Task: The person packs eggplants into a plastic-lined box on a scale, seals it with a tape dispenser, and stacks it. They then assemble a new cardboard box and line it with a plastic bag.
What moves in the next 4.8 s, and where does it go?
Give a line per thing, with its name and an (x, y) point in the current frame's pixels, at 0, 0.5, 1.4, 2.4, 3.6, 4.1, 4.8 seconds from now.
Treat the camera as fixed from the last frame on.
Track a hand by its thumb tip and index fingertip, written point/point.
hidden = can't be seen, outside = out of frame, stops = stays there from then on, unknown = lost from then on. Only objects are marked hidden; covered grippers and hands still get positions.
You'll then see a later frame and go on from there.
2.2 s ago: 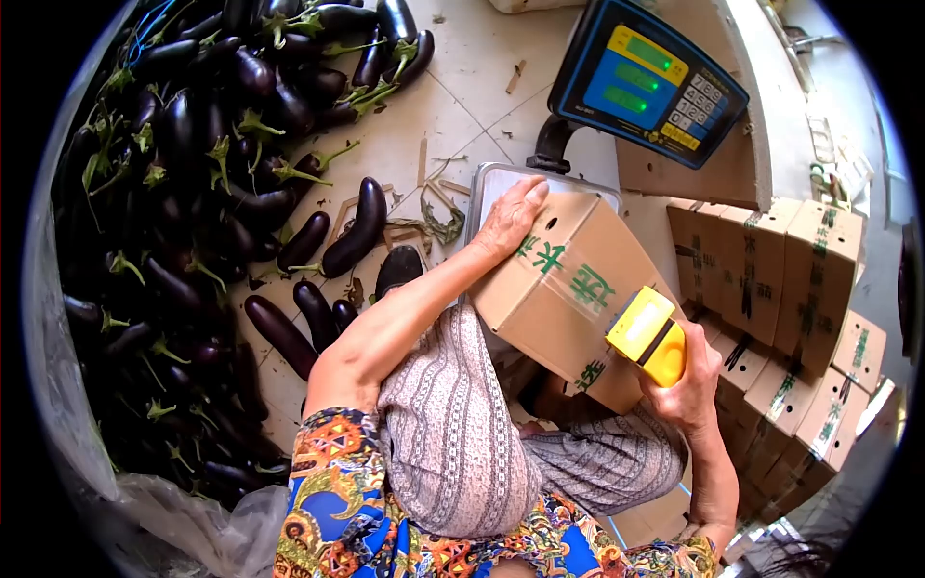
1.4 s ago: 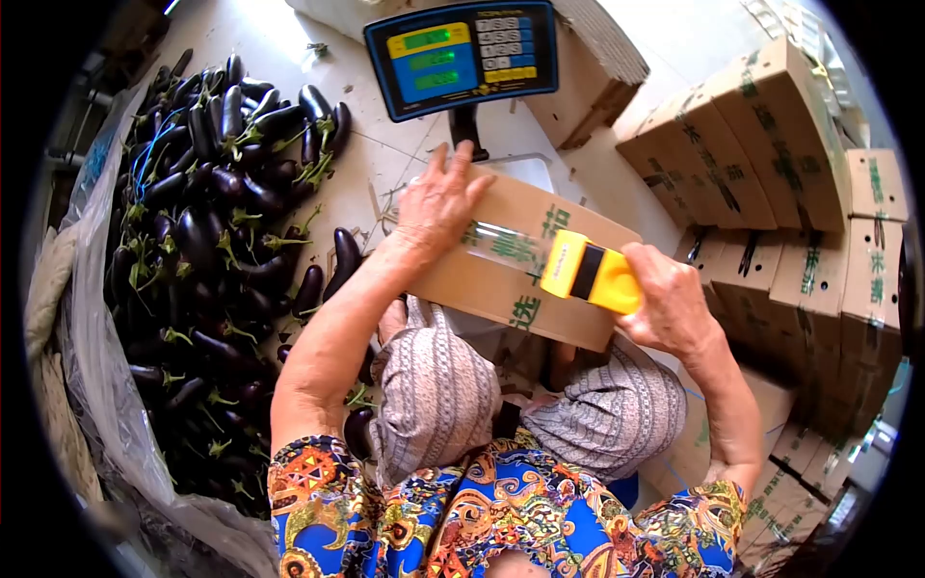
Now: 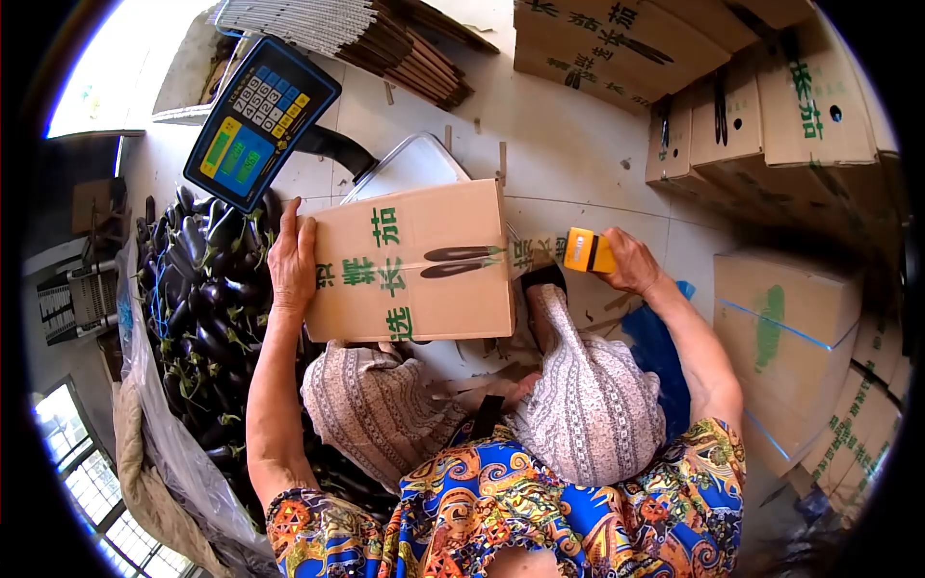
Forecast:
sealed cardboard box with green print: (408, 264) (409, 263) (399, 269) (410, 260) (463, 240) (541, 108) hidden
yellow tape dispenser: (588, 251) (559, 241) (639, 255) stops
left hand: (308, 220)/(295, 196) (309, 220)/(292, 197) (398, 214)/(380, 169) (293, 232)/(301, 201) (370, 234)/(386, 216) (373, 101)/(400, 82) unknown
right hand: (598, 264)/(605, 238) (553, 247)/(543, 226) (405, 230)/(399, 176) (511, 173)/(508, 154) (593, 232)/(570, 236) (727, 163)/(677, 141) unknown

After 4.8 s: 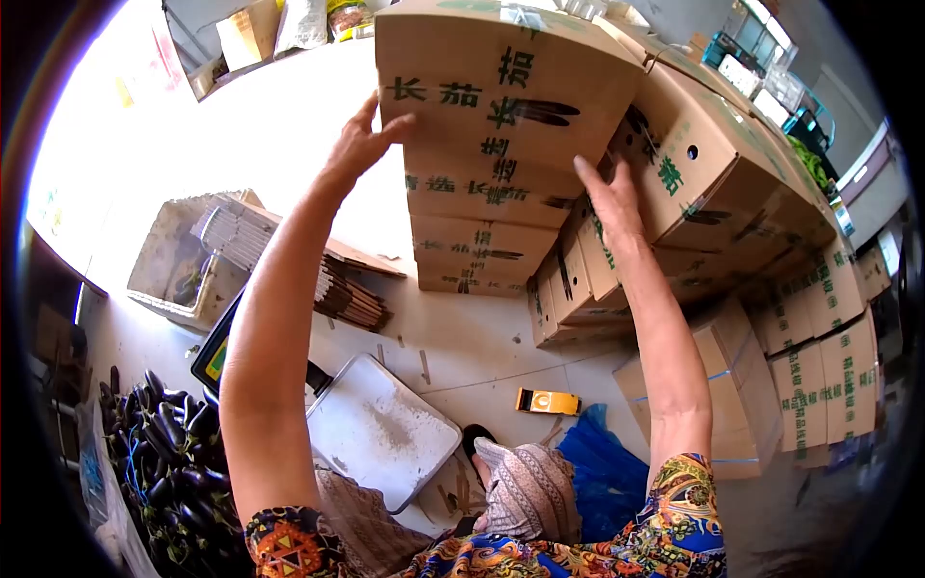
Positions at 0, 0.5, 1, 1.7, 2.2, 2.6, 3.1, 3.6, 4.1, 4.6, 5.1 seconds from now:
folding cardboard box with green plant logo: (361, 260) (361, 260) (361, 260) (361, 260) (361, 260) (361, 260) (361, 260) (361, 260) (328, 245) (347, 254) (396, 277)
left hand: (410, 116)/(388, 97) (439, 114)/(417, 106) (433, 211)/(410, 205) (446, 233)/(437, 236) (456, 223)/(444, 222) (459, 266)/(438, 258) (395, 323)/(389, 312) (431, 320)/(427, 304) (321, 298)/(342, 261) (313, 298)/(335, 275) (385, 408)/(391, 384)
right hand: (572, 163)/(597, 144) (566, 171)/(592, 162) (536, 268)/(527, 285) (540, 246)/(533, 246) (541, 234)/(535, 236) (517, 247)/(506, 259) (427, 278)/(444, 266) (487, 261)/(492, 257) (359, 267)/(342, 234) (383, 272)/(374, 261) (434, 302)/(444, 296)

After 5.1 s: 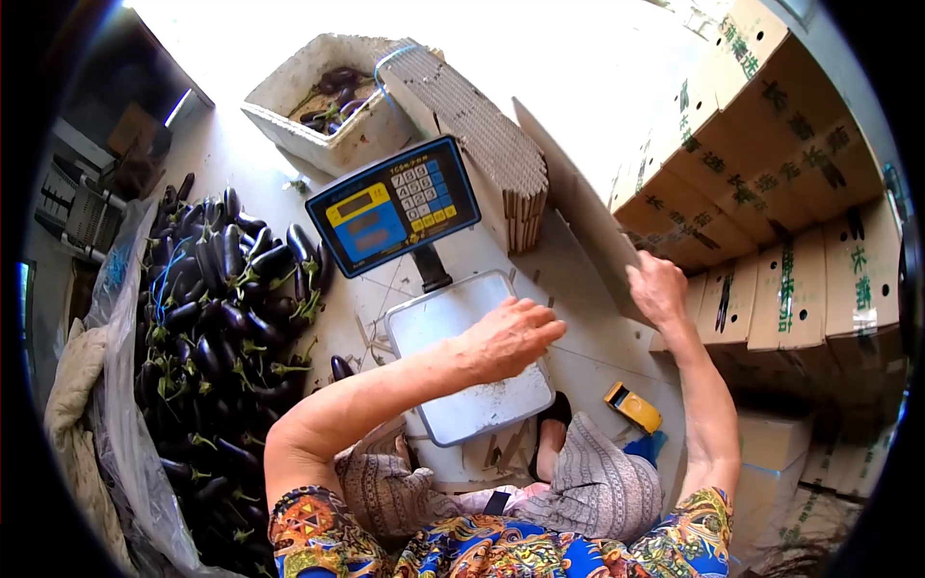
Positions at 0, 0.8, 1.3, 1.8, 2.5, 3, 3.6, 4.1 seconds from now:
folding cardboard box with green plant logo: (585, 217) (642, 409) (466, 452) (454, 443) (444, 454) (452, 457) (468, 440) (471, 406)
clear plastic sheet: (127, 412) (127, 412) (127, 412) hidden outside (150, 564) stops
left hand: (536, 353)/(557, 331) (349, 451)/(348, 442) (323, 523)/(321, 517) outside outside (207, 540)/(190, 518) (366, 392)/(339, 289) (328, 438)/(341, 384)
right hand: (632, 267)/(641, 267) (687, 573)/(692, 550) (523, 528)/(517, 507) (490, 514)/(490, 477) (473, 521)/(468, 487) (479, 526)/(467, 494) (488, 507)/(489, 463) (615, 366)/(610, 352)

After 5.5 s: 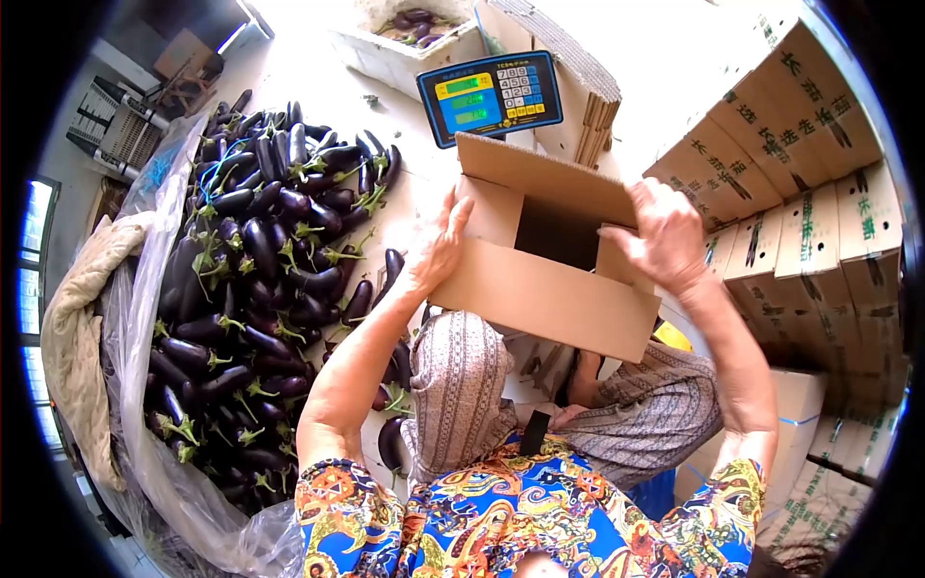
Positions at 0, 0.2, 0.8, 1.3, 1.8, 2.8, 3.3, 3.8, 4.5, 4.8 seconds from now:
yellow tape dispenser: (669, 337) (669, 337) (669, 337) (669, 337) (669, 337) hidden hidden (653, 336) (730, 261) (610, 233)
folding cardboard box with green plant logo: (546, 253) (533, 278) (541, 263) (534, 269) (531, 267) (536, 266) (540, 272) (530, 276) (535, 274) (536, 267)
left hand: (468, 202)/(454, 181) (455, 209)/(449, 193) (477, 179)/(480, 170) (487, 182)/(483, 179) (507, 187)/(510, 178) (456, 146)/(489, 153) (489, 186)/(481, 165) (496, 177)/(490, 165) (486, 181)/(486, 172) (481, 182)/(480, 169)
right hand: (611, 230)/(633, 183) (577, 280)/(611, 239) (559, 311)/(571, 243) (552, 322)/(555, 269) (548, 331)/(542, 276) (589, 235)/(607, 205) (607, 227)/(613, 203) (665, 345)/(680, 325) (727, 282)/(735, 250) (606, 272)/(637, 218)

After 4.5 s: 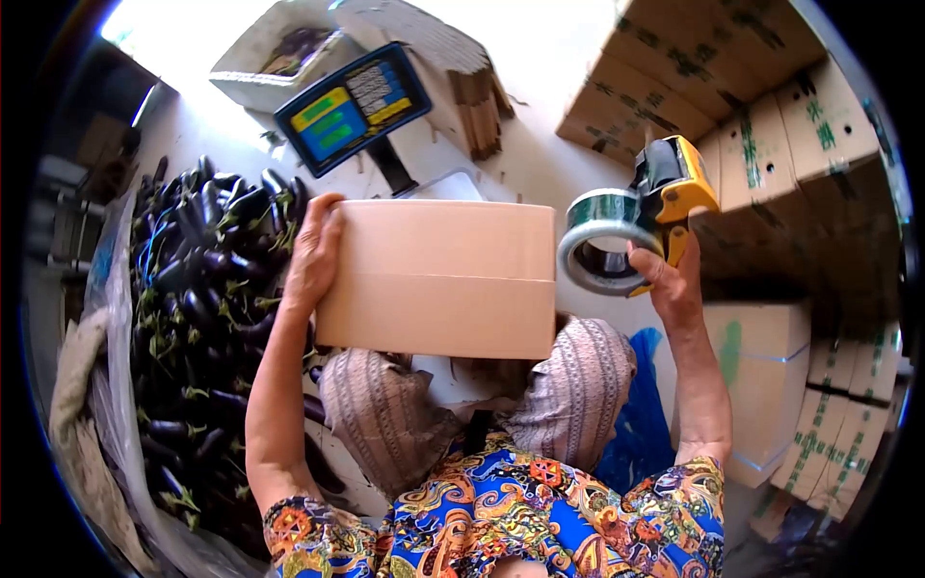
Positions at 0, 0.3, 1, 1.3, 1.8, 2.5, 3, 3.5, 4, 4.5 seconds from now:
yellow tape dispenser: (650, 214) (453, 236) (422, 250) (392, 253) (371, 251) (391, 261) stops
folding cardboard box with green plant logo: (437, 279) (436, 271) (445, 278) (445, 278) (445, 278) (445, 278) (442, 275) (428, 281) (406, 280) (412, 287)
left hand: (339, 212)/(342, 199) (336, 215)/(337, 199) (315, 246)/(352, 245) (316, 235)/(336, 250) (311, 236)/(325, 249) (272, 259)/(278, 271) (356, 260)/(360, 268) (336, 249)/(345, 246) (309, 211)/(329, 204) (353, 219)/(355, 197)
right hand: (630, 255)/(641, 208) (450, 291)/(480, 214) (415, 301)/(433, 228) (395, 298)/(407, 226) (379, 295)/(385, 229) (399, 302)/(405, 238) (388, 300)/(397, 242) (389, 301)/(392, 244) (391, 295)/(388, 238) (426, 291)/(414, 232)

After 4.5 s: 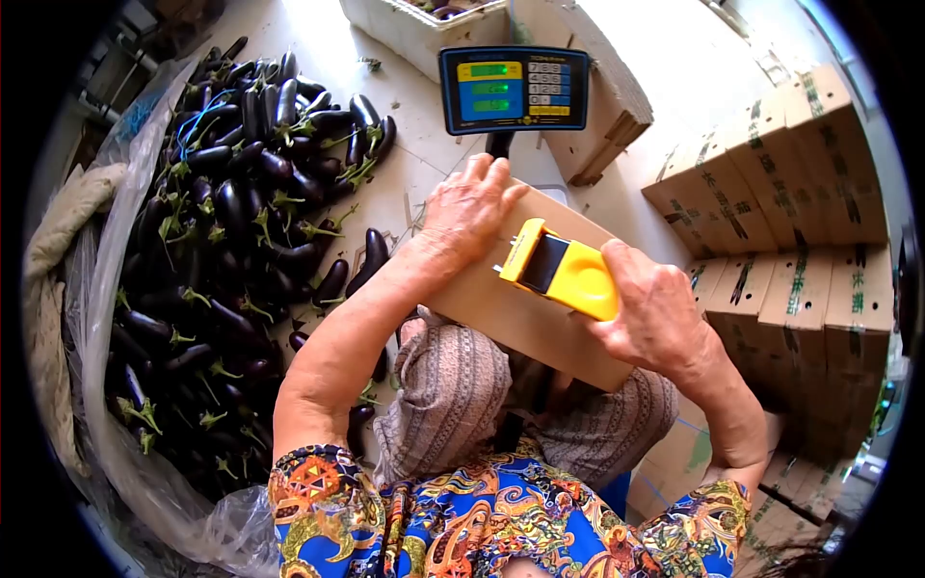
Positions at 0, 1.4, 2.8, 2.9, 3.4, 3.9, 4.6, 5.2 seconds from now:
yellow tape dispenser: (559, 270) (648, 353) (616, 329) (628, 338) (635, 351) stops
folding cardboard box with green plant logo: (528, 289) (587, 293) (604, 296) (608, 293) (618, 270) (612, 241) (623, 259) (645, 277)
left hand: (501, 201)/(509, 179) (521, 185)/(510, 162) (523, 182)/(511, 161) (524, 178)/(513, 158) (509, 176)/(501, 158) (504, 174)/(482, 155) (516, 173)/(501, 156) (531, 175)/(516, 158)
right hand: (590, 311)/(611, 258) (644, 371)/(665, 351) (610, 346)/(622, 328) (619, 352)/(634, 335) (617, 354)/(639, 326) (678, 307)/(684, 287) (671, 279)/(659, 271) (679, 274)/(663, 249)

